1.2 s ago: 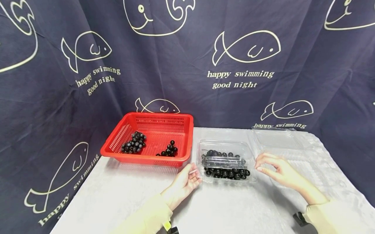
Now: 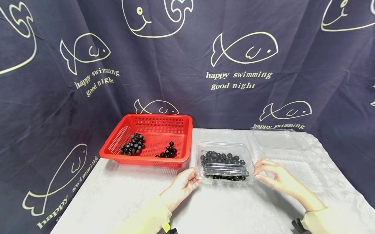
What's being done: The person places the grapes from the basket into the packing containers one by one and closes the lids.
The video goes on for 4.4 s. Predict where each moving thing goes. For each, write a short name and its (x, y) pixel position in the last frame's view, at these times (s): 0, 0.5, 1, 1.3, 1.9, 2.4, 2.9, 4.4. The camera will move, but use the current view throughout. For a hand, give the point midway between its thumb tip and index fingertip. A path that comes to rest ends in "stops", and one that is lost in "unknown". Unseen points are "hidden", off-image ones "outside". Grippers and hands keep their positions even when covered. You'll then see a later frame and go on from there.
right hand: (260, 178) (259, 179) (259, 180) (260, 178) (260, 166) (262, 166) (259, 171) (256, 179)

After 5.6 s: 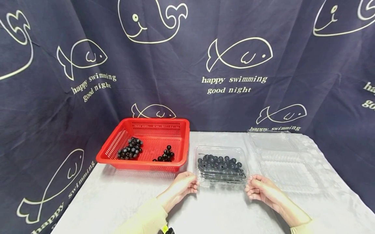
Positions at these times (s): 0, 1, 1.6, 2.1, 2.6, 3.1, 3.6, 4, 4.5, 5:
left hand: (201, 180) (200, 180) (200, 180) (199, 180) (192, 179) (189, 173) (182, 168) (178, 167) stops
right hand: (252, 184) (252, 184) (253, 184) (253, 182) (254, 174) (249, 174) (238, 178) (233, 178) stops

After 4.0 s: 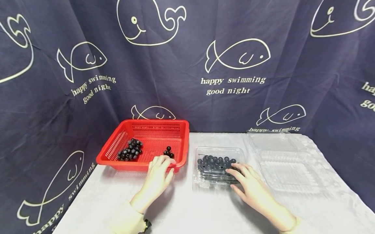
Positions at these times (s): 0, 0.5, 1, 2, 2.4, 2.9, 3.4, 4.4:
clear clamshell container with grapes: (220, 168) (220, 168) (220, 168) (219, 163) (218, 159) (218, 157) (217, 154) (217, 149)
right hand: (232, 178) (231, 179) (230, 178) (229, 172) (228, 169) (227, 165) (227, 160) (226, 155)

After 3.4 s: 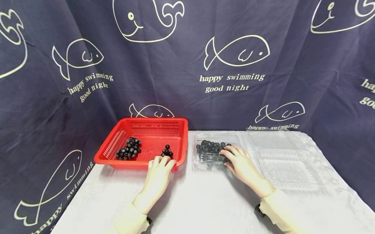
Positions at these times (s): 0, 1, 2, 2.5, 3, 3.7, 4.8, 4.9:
clear clamshell container with grapes: (216, 152) (216, 147) (215, 143) (214, 140) stops
right hand: (226, 158) (226, 153) (224, 147) (224, 145) (224, 143) (224, 142) (243, 136) (246, 135)

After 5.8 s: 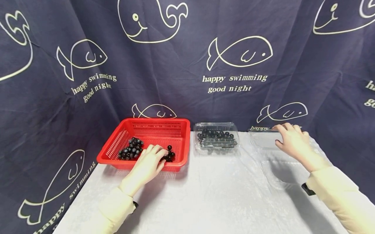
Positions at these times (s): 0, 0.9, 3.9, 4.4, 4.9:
left hand: (169, 158) (154, 144) (138, 154) stops
right hand: (280, 135) (303, 146) unknown

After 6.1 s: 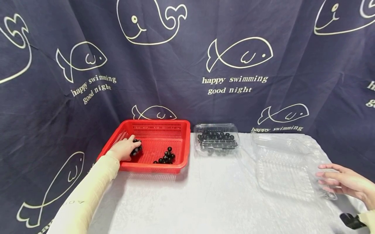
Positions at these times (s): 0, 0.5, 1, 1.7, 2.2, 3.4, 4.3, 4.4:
empty clear clamshell container: (285, 166) (282, 164) (279, 162) (272, 158) (262, 156) (238, 158) (227, 160) (226, 160)
large bunch of dark grapes: (133, 147) (134, 144) (136, 140) (142, 137) (150, 135) (172, 131) (186, 135) (188, 136)
left hand: (139, 152) (138, 148) (141, 145) (147, 144) (154, 142) (174, 137) (188, 142) (190, 143)

